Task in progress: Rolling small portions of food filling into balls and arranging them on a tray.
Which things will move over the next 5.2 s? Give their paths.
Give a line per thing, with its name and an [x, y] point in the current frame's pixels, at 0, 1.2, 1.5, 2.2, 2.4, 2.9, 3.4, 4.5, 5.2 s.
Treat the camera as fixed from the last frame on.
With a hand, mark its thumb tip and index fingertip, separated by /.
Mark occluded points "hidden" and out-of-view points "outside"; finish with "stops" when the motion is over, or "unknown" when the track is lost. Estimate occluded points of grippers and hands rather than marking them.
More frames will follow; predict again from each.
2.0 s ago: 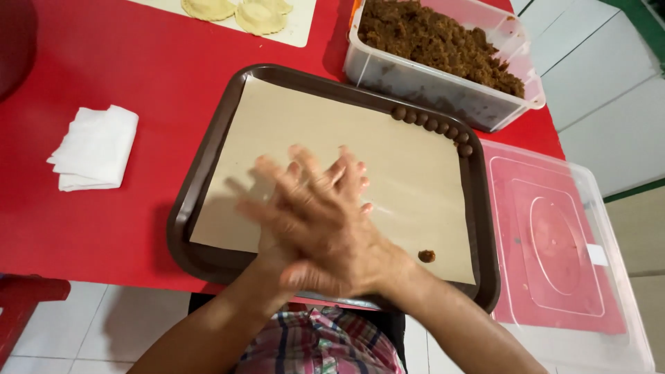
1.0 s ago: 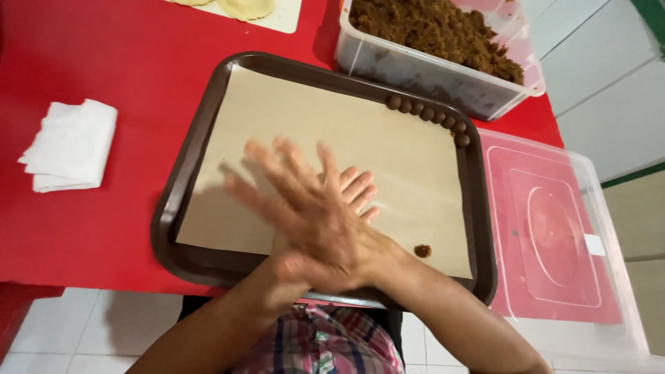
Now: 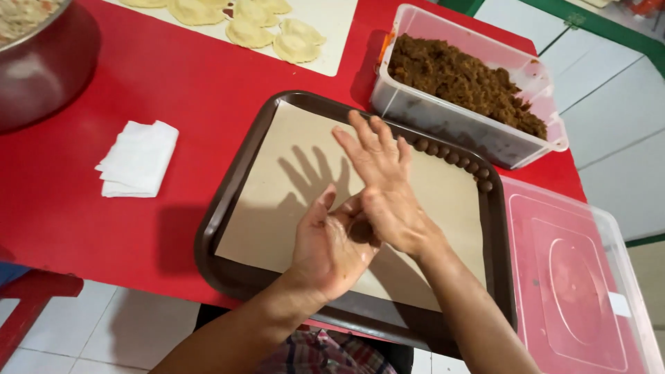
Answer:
brown filling ball: [361, 231] [343, 239] [339, 240] [335, 256] [335, 255] [336, 256] [335, 256] [356, 241] [359, 237]
brown filling ball: [483, 173] [483, 173] [483, 173] [483, 173] [484, 172] [479, 174] [466, 180] hidden [450, 183]
left hand: [332, 189]/[368, 188] [337, 206]/[358, 197] [331, 218]/[355, 230] [328, 235]/[350, 245] [328, 234]/[350, 246] [329, 233]/[351, 246] [329, 234]/[352, 246] [334, 211]/[371, 223] [369, 224]/[382, 217]
right hand: [357, 199]/[329, 142] [328, 271]/[305, 208] [470, 203]/[462, 189] [498, 193]/[493, 184] [491, 189]/[489, 180] [488, 187]/[492, 172] [481, 192]/[474, 176] [423, 199]/[416, 199] [388, 254]/[372, 223]

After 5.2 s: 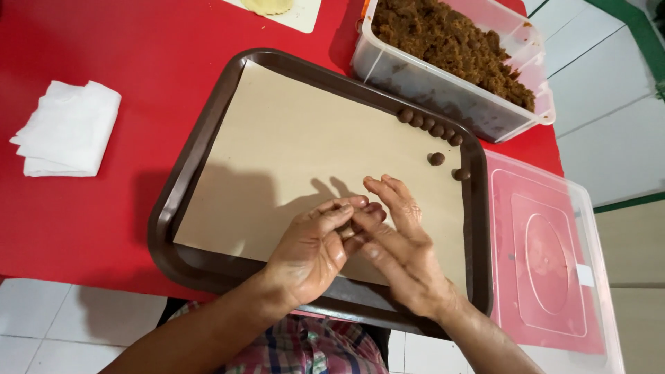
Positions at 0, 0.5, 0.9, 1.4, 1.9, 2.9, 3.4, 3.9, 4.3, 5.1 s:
brown filling ball: [338, 222] [341, 219] [340, 220] [339, 223] [339, 219] [343, 217] [304, 224] [305, 231] [305, 230] [302, 214]
brown filling ball: [460, 175] [460, 175] [460, 175] [460, 175] [460, 175] [460, 175] [463, 177] [464, 161] [464, 148] [464, 148]
left hand: [350, 208]/[364, 199] [329, 192]/[340, 203] [338, 199]/[356, 199] [337, 199]/[357, 206] [342, 200]/[356, 202] [343, 203]/[355, 199] [310, 205]/[321, 206] [309, 213]/[318, 215] [309, 214]/[320, 216] [282, 188]/[320, 185]
right hand: [371, 246]/[353, 210] [416, 248]/[374, 191] [416, 247]/[386, 186] [470, 224]/[405, 175] [450, 253]/[403, 184] [427, 224]/[362, 195] [463, 192]/[468, 168] [473, 164]/[463, 146] [463, 174]/[451, 157] [392, 128]/[388, 95]

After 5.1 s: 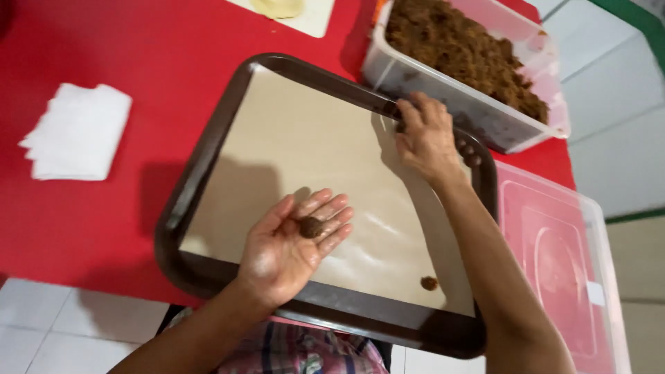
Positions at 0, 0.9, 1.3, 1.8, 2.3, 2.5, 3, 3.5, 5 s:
brown filling ball: [310, 226] hidden hidden hidden [297, 224] [296, 218] [300, 221] hidden hidden
left hand: [291, 199]/[328, 197] [291, 173]/[329, 164] [285, 254]/[268, 198] [311, 173]/[329, 194] [286, 192]/[321, 201] [279, 186]/[325, 183] [282, 175]/[334, 159] [305, 186]/[339, 176] [278, 222]/[269, 169]
right hand: [402, 139]/[399, 106] [303, 195]/[297, 127] [311, 193]/[327, 143] [312, 231]/[292, 136] [390, 166]/[393, 149] [389, 157]/[395, 143] [386, 147]/[380, 110] [292, 196]/[284, 143] [287, 221]/[278, 151]

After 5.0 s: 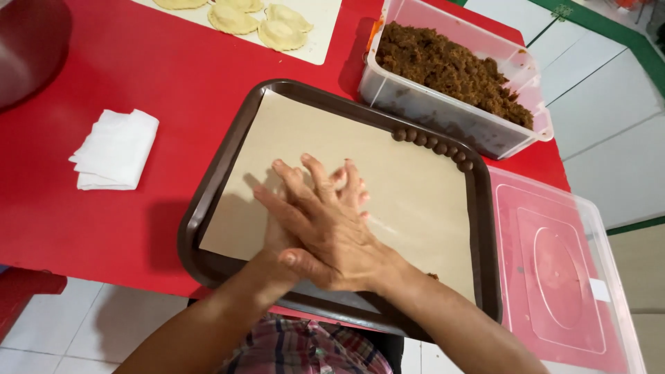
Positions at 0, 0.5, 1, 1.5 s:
brown filling ball: hidden [310, 210] [320, 182] [367, 151]
left hand: [283, 216]/[275, 172] [293, 180]/[332, 192] [282, 151]/[326, 165] [371, 162]/[373, 159]
right hand: [291, 221]/[282, 158] [399, 144]/[399, 102] [423, 158]/[422, 148] [421, 183]/[422, 185]

